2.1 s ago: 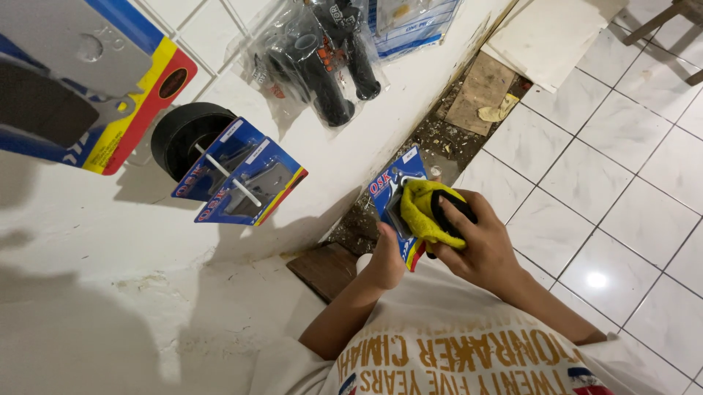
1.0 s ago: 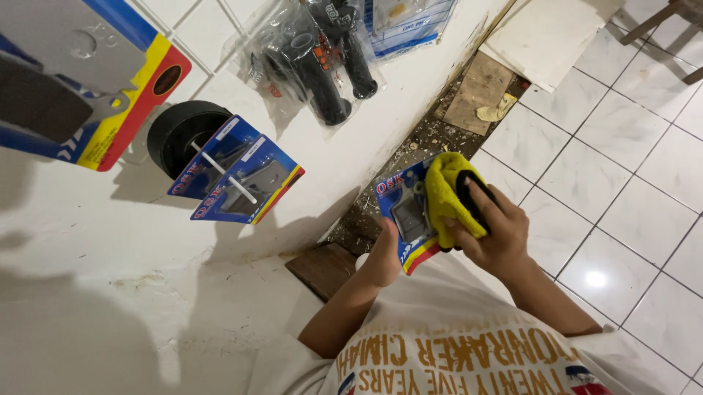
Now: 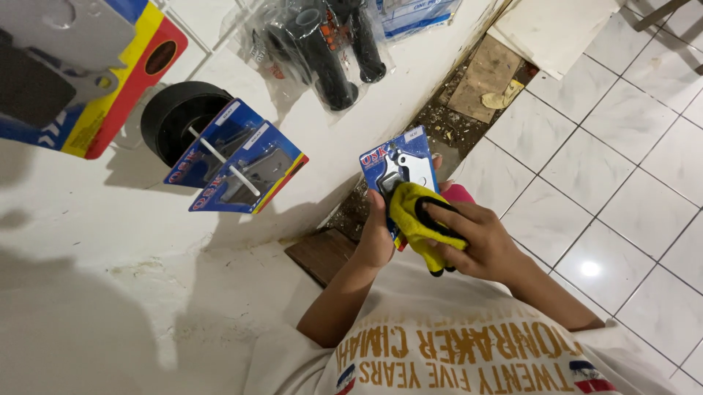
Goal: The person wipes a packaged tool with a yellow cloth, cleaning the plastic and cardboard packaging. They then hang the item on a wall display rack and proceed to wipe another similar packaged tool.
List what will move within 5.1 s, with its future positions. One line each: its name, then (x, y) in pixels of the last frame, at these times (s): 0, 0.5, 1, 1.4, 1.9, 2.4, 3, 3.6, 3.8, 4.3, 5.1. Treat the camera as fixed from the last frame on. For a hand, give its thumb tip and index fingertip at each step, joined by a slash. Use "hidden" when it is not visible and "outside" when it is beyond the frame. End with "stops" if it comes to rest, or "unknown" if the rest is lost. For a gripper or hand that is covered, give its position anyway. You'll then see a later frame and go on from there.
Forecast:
blue brake pad blister pack: (402, 184) (394, 190) (397, 191) (406, 193) (404, 204) (394, 199) (383, 190) (394, 181) (397, 194) (413, 203) (419, 199)
yellow cloth with black trim: (425, 223) (421, 227) (433, 198) (437, 199) (440, 197) (420, 206) (420, 190) (438, 190) (442, 186) (456, 192) (451, 212)
left hand: (365, 189)/(422, 153) (360, 192)/(417, 162) (359, 192)/(417, 166) (366, 191)/(423, 169) (375, 195)/(426, 202) (369, 194)/(406, 167) (385, 194)/(387, 149) (373, 193)/(401, 175) (379, 191)/(406, 182) (395, 196)/(425, 184) (401, 199)/(426, 180)
right hand: (437, 246)/(429, 205) (435, 244)/(422, 205) (443, 220)/(439, 175) (453, 222)/(441, 180) (458, 219)/(442, 178) (437, 224)/(416, 191) (430, 202)/(406, 167) (445, 201)/(431, 163) (453, 199)/(442, 160) (463, 202)/(454, 164) (463, 225)/(445, 186)

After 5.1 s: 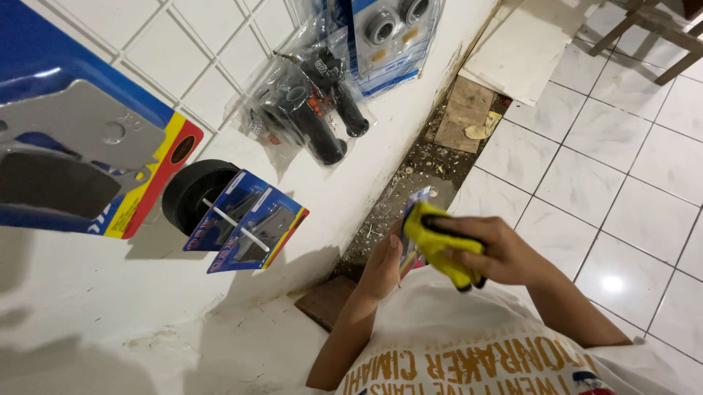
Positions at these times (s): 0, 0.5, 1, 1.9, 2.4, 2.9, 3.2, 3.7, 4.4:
yellow cloth with black trim: (443, 241) (448, 241) (450, 220) (439, 224) (446, 222) (437, 244) (441, 232) (433, 251) (428, 254)
left hand: (396, 235)/(417, 214) (399, 239)/(420, 218) (399, 240)/(423, 224) (393, 238)/(418, 220) (390, 238)/(421, 220) (393, 239)/(420, 230) (393, 239)/(422, 227) (392, 234)/(426, 243) (387, 231)/(430, 238)
right hand: (455, 252)/(433, 219) (460, 249)/(440, 221) (463, 237)/(447, 201) (452, 238)/(438, 202) (459, 245)/(441, 207) (455, 268)/(431, 236) (457, 256)/(439, 224) (449, 278)/(425, 252) (448, 284)/(422, 256)

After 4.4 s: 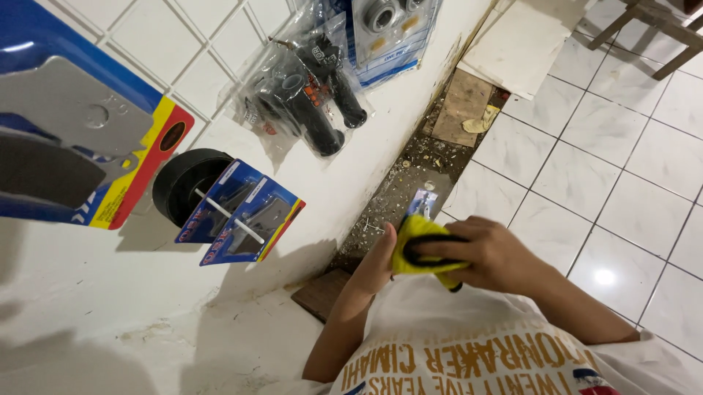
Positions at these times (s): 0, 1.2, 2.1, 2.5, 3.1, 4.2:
left hand: (385, 225)/(428, 233) (387, 220)/(426, 233) (386, 236)/(409, 242) (390, 234)/(416, 238) (394, 247)/(411, 232) (403, 263)/(397, 230)
right hand: (446, 279)/(421, 251) (441, 273)/(414, 250) (444, 265)/(426, 236) (444, 273)/(420, 251) (443, 258)/(427, 231) (441, 272)/(421, 245)

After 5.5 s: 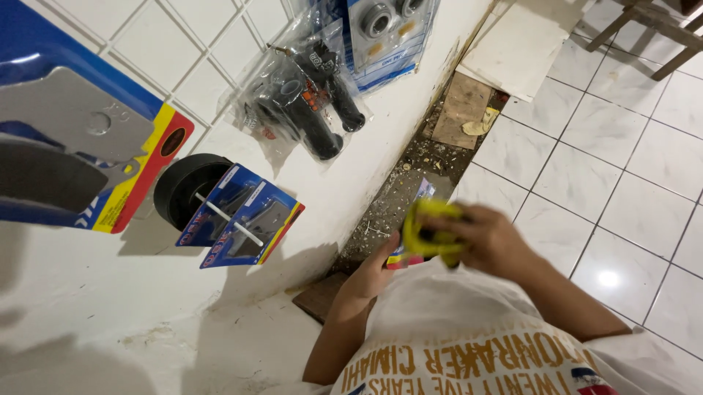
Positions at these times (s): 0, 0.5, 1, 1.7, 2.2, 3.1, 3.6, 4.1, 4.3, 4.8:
blue brake pad blister pack: (413, 226) (414, 225) (411, 220) (401, 213) (396, 211) (391, 212) (397, 218) stops
yellow cloth with black trim: (433, 229) (434, 224) (420, 260) (414, 268) (422, 250) (436, 251) (450, 227) (443, 237) (444, 230) (450, 218)
left hand: (396, 235)/(421, 235) (399, 245)/(417, 230) (391, 233)/(420, 236) (368, 222)/(412, 198) (362, 225)/(406, 194) (349, 223)/(400, 190) (351, 229)/(387, 203) (347, 224)/(385, 202) (349, 221)/(389, 200) (352, 231)/(386, 205)
right hand: (451, 248)/(426, 217) (447, 250)/(424, 213) (444, 275)/(407, 252) (440, 295)/(402, 262) (441, 270)/(409, 240) (451, 271)/(421, 239) (465, 249)/(436, 213) (459, 258)/(432, 230) (457, 251)/(432, 221) (460, 240)/(435, 203)

